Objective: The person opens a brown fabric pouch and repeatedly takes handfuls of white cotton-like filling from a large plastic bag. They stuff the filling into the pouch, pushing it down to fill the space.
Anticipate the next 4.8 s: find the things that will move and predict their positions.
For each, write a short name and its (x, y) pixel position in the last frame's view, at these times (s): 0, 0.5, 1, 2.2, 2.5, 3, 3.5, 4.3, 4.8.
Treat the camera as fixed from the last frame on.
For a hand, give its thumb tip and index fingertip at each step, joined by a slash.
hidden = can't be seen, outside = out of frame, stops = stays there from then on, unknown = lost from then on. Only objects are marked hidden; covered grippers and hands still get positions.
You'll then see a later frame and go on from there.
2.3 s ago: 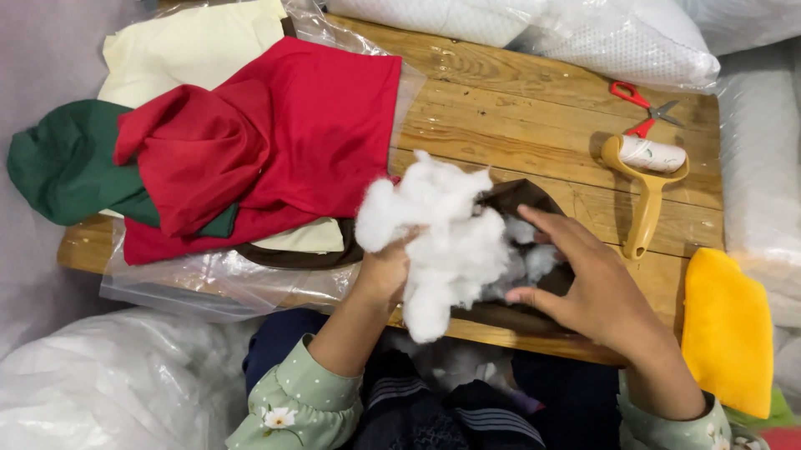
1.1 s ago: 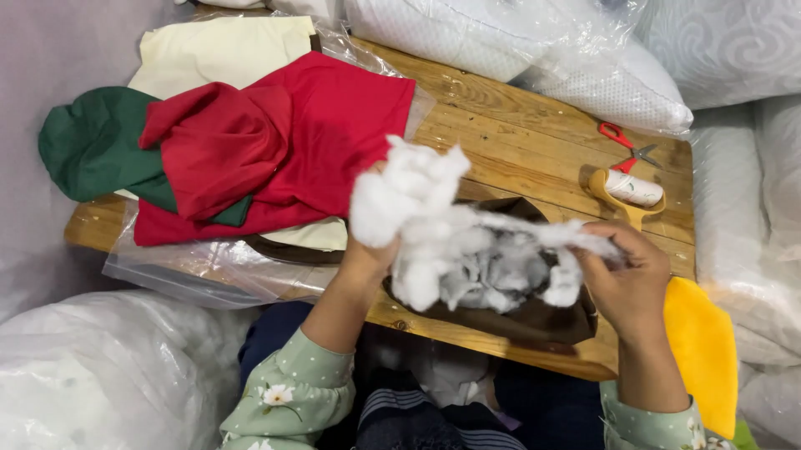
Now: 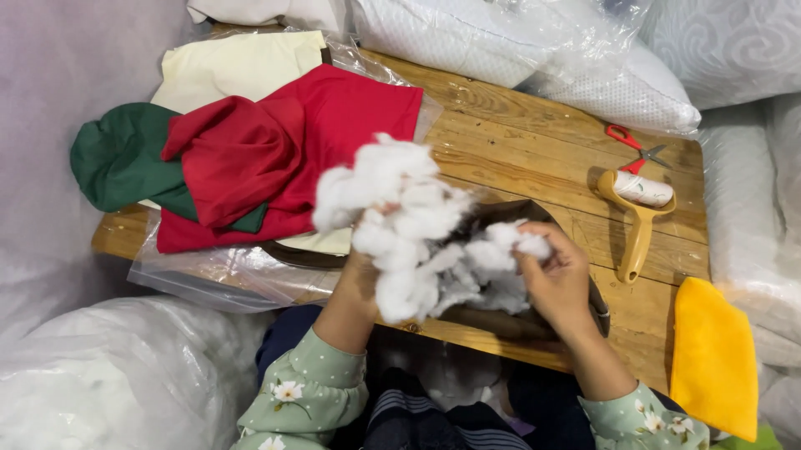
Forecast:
handful of white filling: (400, 225) (394, 207) (444, 229) (474, 237) (475, 240) (459, 233) (443, 238) (441, 236) (486, 245)
left hand: (410, 163)/(406, 167) (390, 175)/(389, 184) (417, 204)/(394, 186) (455, 217)/(428, 189) (460, 221)/(432, 197) (444, 219)/(414, 200) (414, 210)/(383, 197) (437, 221)/(421, 199) (480, 239)/(475, 222)
right hand: (513, 251)/(518, 230) (443, 284)/(448, 267) (465, 284)/(472, 263) (507, 289)/(527, 225) (506, 274)/(504, 281) (499, 293)/(504, 244) (551, 271)/(528, 269) (504, 290)/(501, 292) (496, 289)/(519, 234)

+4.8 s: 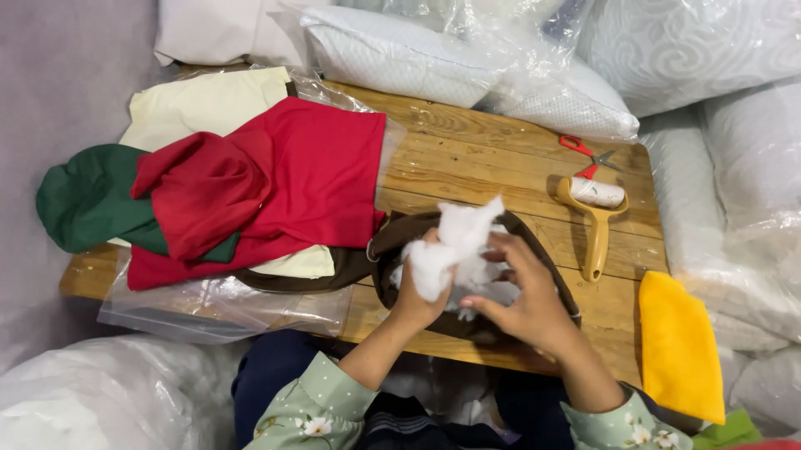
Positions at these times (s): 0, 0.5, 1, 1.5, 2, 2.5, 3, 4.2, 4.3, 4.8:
handful of white filling: (457, 252) (436, 246) (468, 261) (472, 266) (475, 268) (459, 258) (474, 274) (484, 271) (494, 270) (488, 278)
left hand: (451, 247)/(446, 232) (411, 213)/(402, 217) (464, 259)/(460, 246) (483, 281)/(471, 240) (474, 268)/(467, 243) (456, 252)/(446, 227) (449, 270)/(471, 244) (463, 275)/(482, 225) (451, 259)/(463, 214) (466, 307)/(475, 224)
right hand: (469, 293)/(487, 239) (549, 252)/(542, 241) (514, 289)/(512, 248) (485, 278)/(481, 251) (512, 260)/(513, 261) (499, 269)/(496, 252) (470, 292)/(467, 249) (508, 264)/(492, 254) (532, 251)/(517, 236) (508, 260)/(510, 222)

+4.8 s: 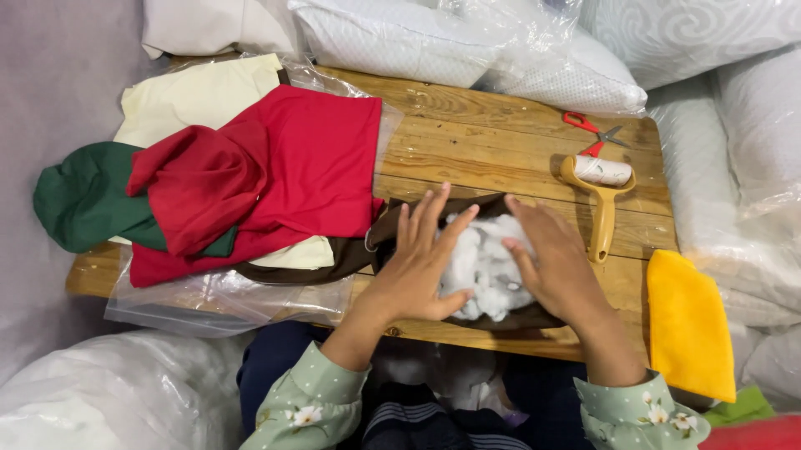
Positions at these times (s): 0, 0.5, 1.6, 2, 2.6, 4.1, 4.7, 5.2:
brown fabric pouch: (476, 262) (481, 261) (476, 224) (471, 243) (492, 250) (507, 249) (495, 253) (490, 255)
handful of white filling: (483, 265) (497, 251) stops
left hand: (466, 292)/(472, 208) (395, 246)/(376, 244) (373, 190)/(358, 181) (377, 188)/(381, 178) (391, 208)/(386, 210) (353, 205)/(334, 214) (389, 223)/(386, 195) (369, 216)/(386, 191)
right hand: (507, 243)/(509, 204) (562, 245)/(556, 247) (611, 225)/(592, 219) (587, 242)/(556, 216) (614, 247)/(579, 226) (696, 237)/(676, 231) (616, 263)/(588, 264) (600, 225)/(591, 232)

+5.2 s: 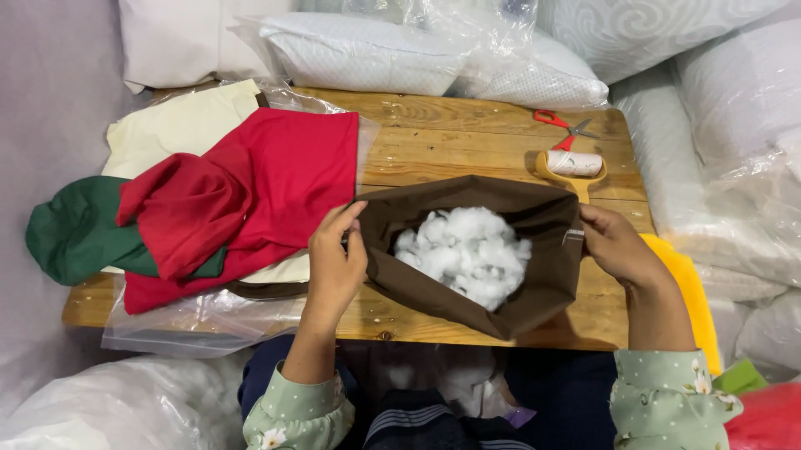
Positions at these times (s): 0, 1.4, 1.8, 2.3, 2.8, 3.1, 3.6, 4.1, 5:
brown fabric pouch: (471, 255) (458, 274) (461, 270) (468, 263) stops
handful of white filling: (463, 255) (446, 270) (465, 262) (462, 258) (369, 328) (369, 328) (369, 328) (369, 328) hidden
handful of white filling: hidden hidden hidden hidden hidden hidden outside outside (478, 261)
left hand: (351, 228)/(365, 203) (413, 274)/(414, 261) (435, 260)/(432, 248) (436, 238)/(433, 236) (408, 220)/(410, 222) (284, 358)/(280, 351) outside/(158, 449) (140, 446)/(149, 403) (512, 309)/(489, 243)
right hand: (575, 218)/(568, 225) (476, 291)/(484, 282) (486, 248)/(481, 244) (482, 266)/(477, 250) (458, 208)/(453, 210) outside outside outside (492, 297)/(482, 267)

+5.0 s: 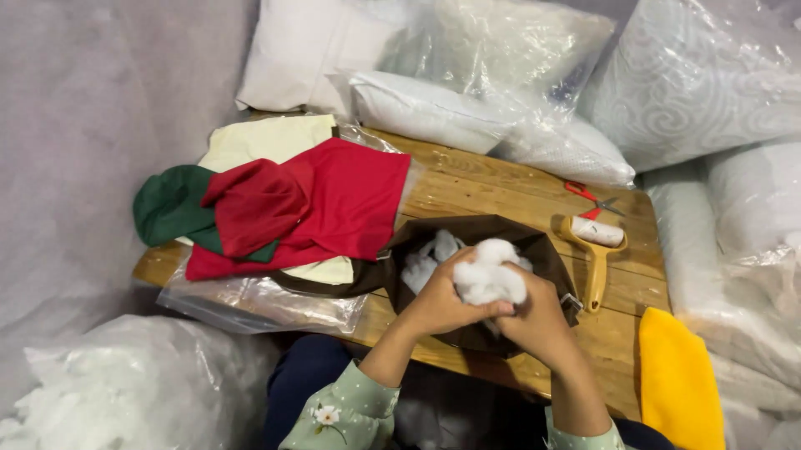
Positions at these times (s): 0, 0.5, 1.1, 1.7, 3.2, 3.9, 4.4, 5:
handful of white filling: (488, 274) (442, 263) (412, 243) (466, 265) (474, 268) (450, 257) (449, 266) (460, 264)
left hand: (511, 315)/(500, 258) (457, 268)/(451, 255) (426, 238)/(407, 231) (476, 262)/(477, 267) (449, 261)/(455, 247) (443, 263)/(451, 224) (448, 269)/(453, 240) (472, 278)/(455, 223)
right hand: (497, 311)/(491, 283) (462, 307)/(472, 262) (549, 273)/(553, 257) (497, 284)/(490, 264) (522, 269)/(511, 268) (507, 280)/(509, 249) (485, 273)/(480, 269) (487, 284)/(486, 264)

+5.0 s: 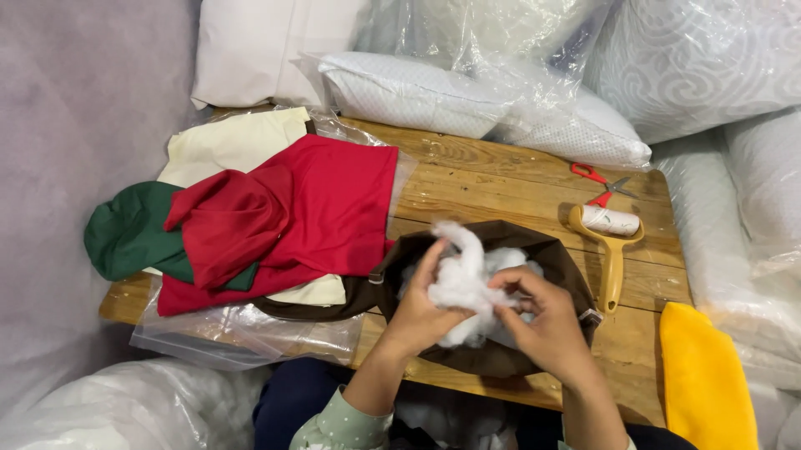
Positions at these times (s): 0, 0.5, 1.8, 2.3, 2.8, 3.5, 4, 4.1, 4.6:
handful of white filling: (464, 283) (394, 253) (467, 278) (471, 289) (466, 297) (458, 303) (461, 298) (445, 285) (469, 288)
left hand: (479, 302)/(456, 235) (438, 271)/(436, 247) (445, 291)/(455, 241) (437, 298)/(449, 241) (477, 308)/(479, 281) (463, 304)/(477, 261) (467, 287)/(463, 270) (447, 267)/(441, 252) (476, 286)/(482, 261)
right hand: (496, 302)/(494, 281) (535, 287)/(529, 277) (532, 287)/(519, 256) (523, 292)/(520, 278) (496, 297)/(479, 292) (507, 306)/(514, 268) (526, 277)/(526, 274) (550, 270)/(550, 265) (486, 300)/(485, 278)

